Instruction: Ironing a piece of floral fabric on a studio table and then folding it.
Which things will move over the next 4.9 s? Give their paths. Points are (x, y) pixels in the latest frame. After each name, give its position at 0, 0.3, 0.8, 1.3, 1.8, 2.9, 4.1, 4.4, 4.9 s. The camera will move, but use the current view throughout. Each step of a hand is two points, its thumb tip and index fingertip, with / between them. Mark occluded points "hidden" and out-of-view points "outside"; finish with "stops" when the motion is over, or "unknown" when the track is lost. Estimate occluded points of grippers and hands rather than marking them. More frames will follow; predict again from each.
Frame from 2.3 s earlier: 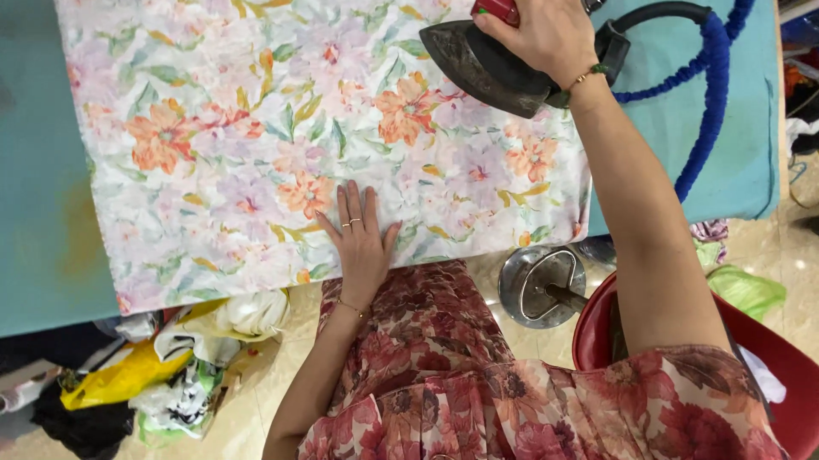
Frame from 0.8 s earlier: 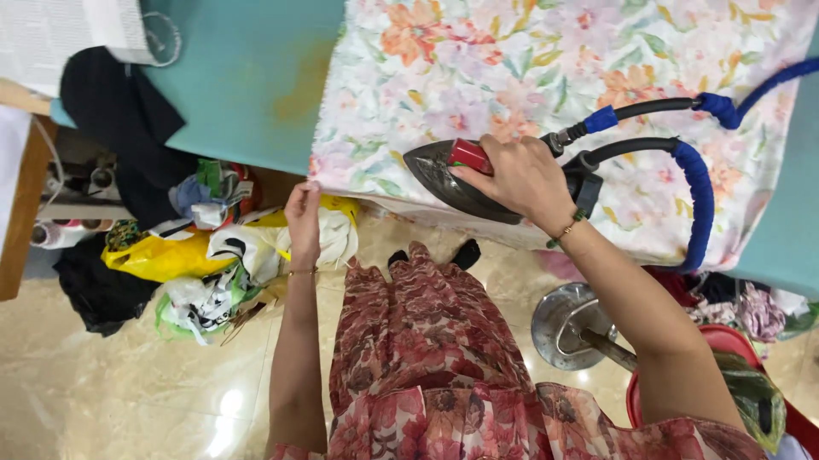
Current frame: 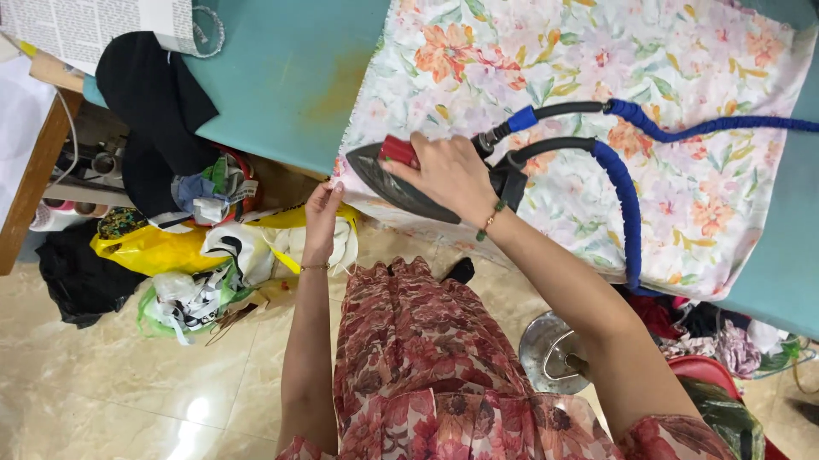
steam iron with red handle: (422, 179) (414, 160) (435, 107) (507, 132) (599, 163) (695, 135) (644, 116) (634, 99) (621, 112)
white floral fabric: (569, 134) (571, 138) (455, 90) stops
left hand: (339, 187)/(343, 188) (334, 186)/(333, 182) (371, 195)/(349, 178) (447, 192)/(425, 158) (493, 203)/(482, 166) (511, 209)/(502, 171) (496, 208)/(488, 178) (498, 211)/(491, 181) (507, 206)/(501, 175)
right hand: (385, 163)/(424, 156) (377, 135)/(416, 135) (400, 59)/(437, 65) (492, 83)/(522, 101) (602, 114)/(625, 136) (711, 75)/(734, 101) (637, 70)/(671, 86) (635, 40)/(668, 60) (616, 68)/(651, 83)

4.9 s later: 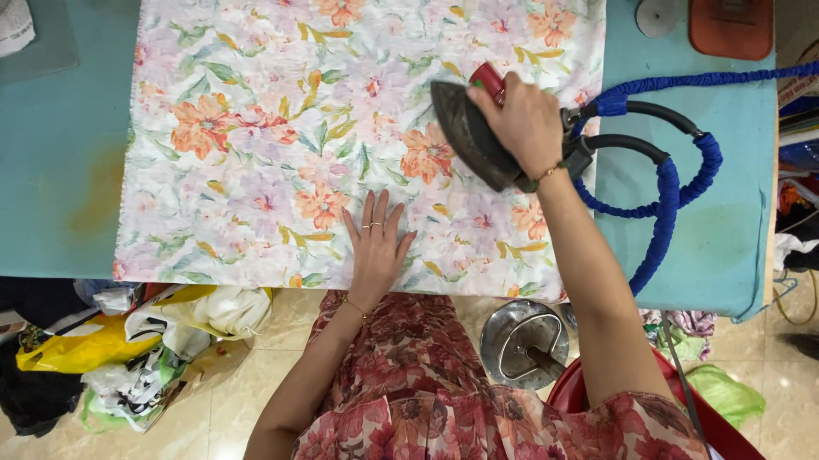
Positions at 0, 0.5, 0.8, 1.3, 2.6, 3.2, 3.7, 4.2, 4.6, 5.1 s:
steam iron with red handle: (489, 130) (568, 66) (572, 66) (499, 187) (568, 102) (575, 76) (577, 114) (548, 190) (519, 236) (504, 243)
left hand: (413, 234)/(400, 207) (433, 236)/(420, 207) (438, 251)/(428, 220) (419, 249)/(414, 217) (361, 217)/(352, 182) (360, 207)/(352, 172) (391, 216)/(385, 183) (399, 233)/(390, 197) (384, 241)/(375, 203) (364, 235)/(354, 199)
right hand: (469, 94)/(508, 99) outside/(596, 22) (574, 3)/(602, 29) (485, 150)/(523, 158) (597, 41)/(609, 75) (611, 12)/(615, 44) (603, 57)/(615, 91) (562, 145)/(582, 173) (517, 201)/(546, 224) (495, 215)/(527, 231)

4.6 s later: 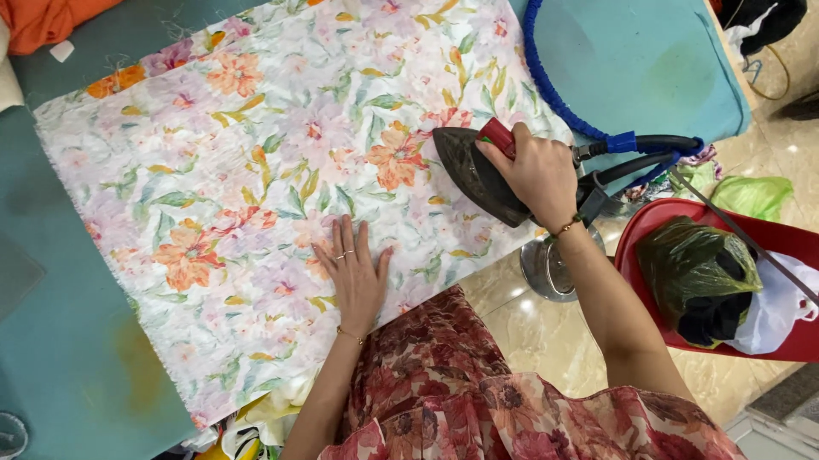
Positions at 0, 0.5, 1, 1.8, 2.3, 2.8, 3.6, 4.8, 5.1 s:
steam iron with red handle: (502, 172) (494, 193) (589, 154) (617, 120) stops
white floral fabric: (301, 185) (301, 185) (301, 185) (301, 185) (312, 174) (324, 202) (325, 209) (358, 265) (391, 262)
left hand: (390, 251)/(362, 223) (370, 257)/(341, 232) (379, 247)/(346, 225) (187, 260)/(152, 270) (162, 248)/(160, 246) (174, 344)/(187, 337) (243, 388)/(245, 381) (283, 407)/(289, 395) (326, 405)/(330, 383)
right hand: (480, 143)/(520, 145) (468, 168)/(507, 163) (561, 125)/(597, 117) (649, 42)/(677, 9) (539, 124)/(564, 95) (554, 215)/(558, 210) (499, 251)/(496, 250) (553, 338)/(548, 334) (536, 352)/(522, 338)

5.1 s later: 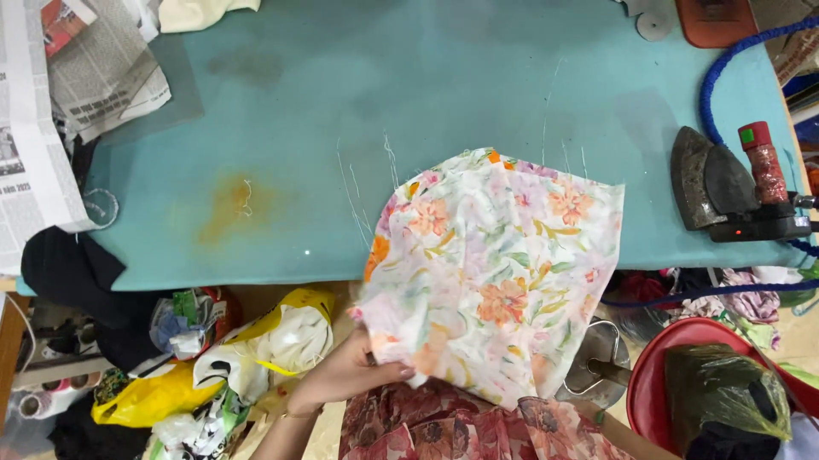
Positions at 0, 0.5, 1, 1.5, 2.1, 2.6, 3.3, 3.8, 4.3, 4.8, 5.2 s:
white floral fabric: (486, 275) (483, 152) (497, 145) (505, 180) (490, 211) (478, 57) (424, 35) (428, 74) (445, 85) (457, 106) (428, 109)
left hand: (407, 367)/(413, 350) (326, 41)/(324, 35) outside (384, 217)/(383, 208) (404, 291)/(401, 282) outside (234, 36)/(232, 28) (274, 97)/(264, 101) (273, 101)/(238, 95) (248, 106)/(229, 98) (236, 99)/(215, 89)
right hand: (556, 432)/(545, 412) (658, 78)/(630, 70) outside/(671, 5) (608, 260)/(625, 263) (554, 329)/(542, 321) unknown

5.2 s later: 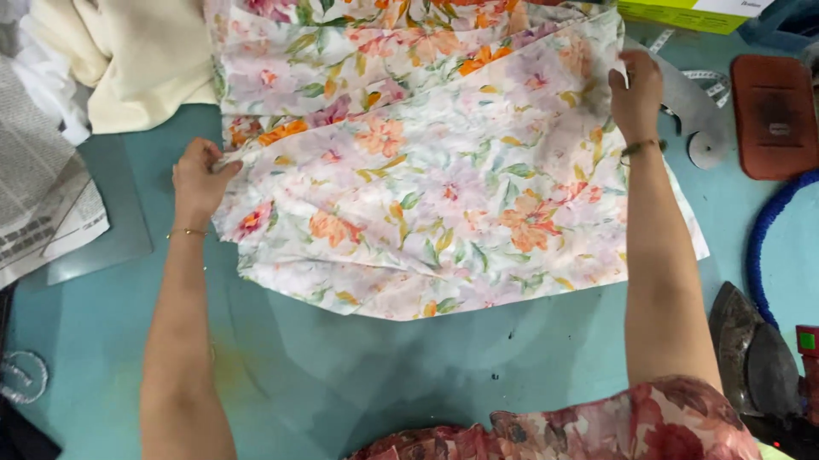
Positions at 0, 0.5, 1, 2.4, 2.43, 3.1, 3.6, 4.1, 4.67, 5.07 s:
white floral fabric: (429, 166) (431, 171) (455, 178) (420, 156) (422, 151) (430, 155) (459, 229) (467, 200) (435, 80) (421, 43)
left hand: (239, 164)/(218, 156) (228, 154)/(225, 142) (225, 137)/(227, 145) (108, 169)/(112, 164) (99, 170)/(103, 165) (77, 216)/(90, 214) (184, 350)/(197, 346) (324, 291)/(321, 281) outside unknown
right hand: (612, 79)/(620, 62) (551, 43)/(551, 36) (579, 63)/(584, 52) (555, 271)/(544, 266) (557, 279)/(549, 275) (719, 192)/(729, 179) (758, 342)/(745, 321) (636, 243)/(642, 234) (704, 44)/(692, 29) (782, 12)/outside

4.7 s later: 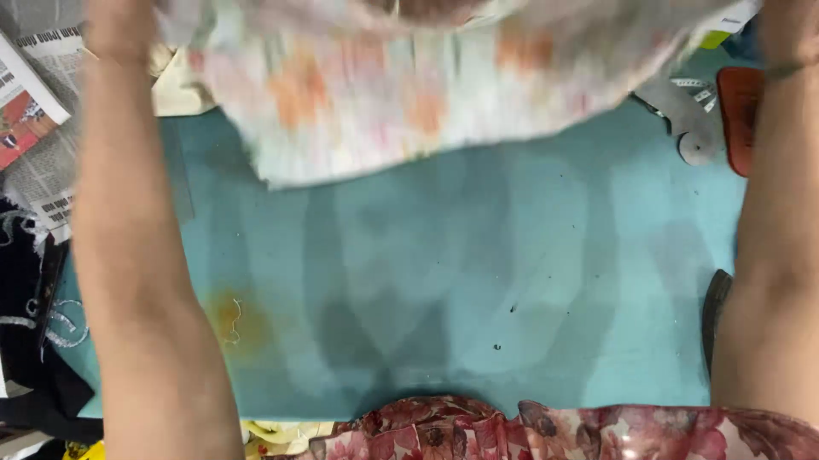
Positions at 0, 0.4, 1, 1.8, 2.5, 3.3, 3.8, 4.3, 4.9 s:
steam iron with red handle: (717, 313) (717, 313) (717, 313) (717, 313) (717, 313) (717, 313) (717, 313) (783, 322) (770, 326)
white floral fabric: (429, 83) (420, 49) (436, 173) (457, 226) (441, 245) (442, 250) (443, 271) stops
right hand: (685, 63)/(674, 48) (755, 35)/(750, 15) (646, 243)/(649, 234) (688, 283)/(703, 278) (640, 344)/(657, 337) (579, 372)/(599, 370) (554, 331)/(569, 313) (776, 324)/(815, 311) (743, 280)/(771, 283)

